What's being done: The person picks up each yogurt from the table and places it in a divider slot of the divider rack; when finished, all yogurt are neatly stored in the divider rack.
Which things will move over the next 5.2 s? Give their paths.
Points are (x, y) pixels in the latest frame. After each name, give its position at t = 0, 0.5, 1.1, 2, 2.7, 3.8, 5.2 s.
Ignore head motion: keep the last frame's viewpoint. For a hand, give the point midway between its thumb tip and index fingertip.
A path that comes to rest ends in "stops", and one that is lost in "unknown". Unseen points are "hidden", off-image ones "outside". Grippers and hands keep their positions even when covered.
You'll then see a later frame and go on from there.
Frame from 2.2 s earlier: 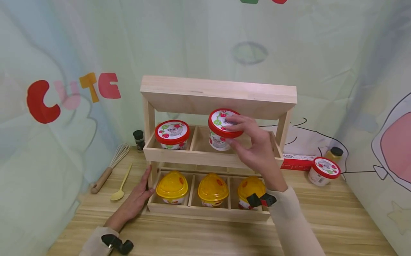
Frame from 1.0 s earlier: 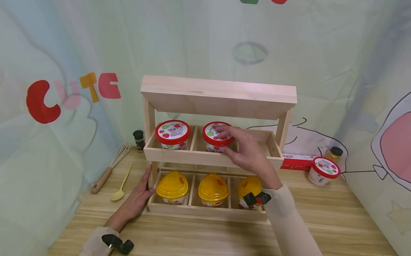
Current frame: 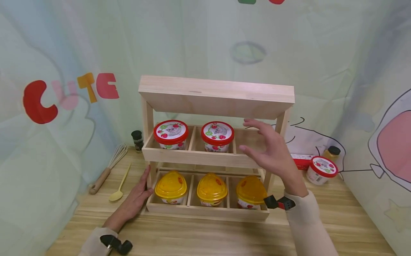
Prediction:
right hand: (233, 137) (252, 137) (268, 139) (285, 138) (298, 144) (311, 155) (308, 167)

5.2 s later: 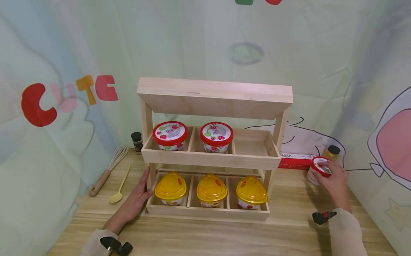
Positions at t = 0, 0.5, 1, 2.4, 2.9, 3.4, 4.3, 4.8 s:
white yogurt cup with red lid: (319, 171) (320, 171) (320, 172) (325, 153) (327, 149) (328, 145) (321, 140) (303, 137)
right hand: (308, 167) (309, 167) (311, 166) (313, 148) (315, 145) (317, 142) (311, 141) (294, 144)

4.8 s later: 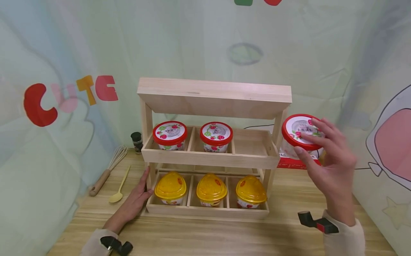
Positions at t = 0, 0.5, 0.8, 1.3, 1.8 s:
white yogurt cup with red lid: (302, 137) (283, 135) (272, 135) (259, 136) (255, 141)
right hand: (293, 143) (275, 140) (264, 139) (250, 138) (246, 145)

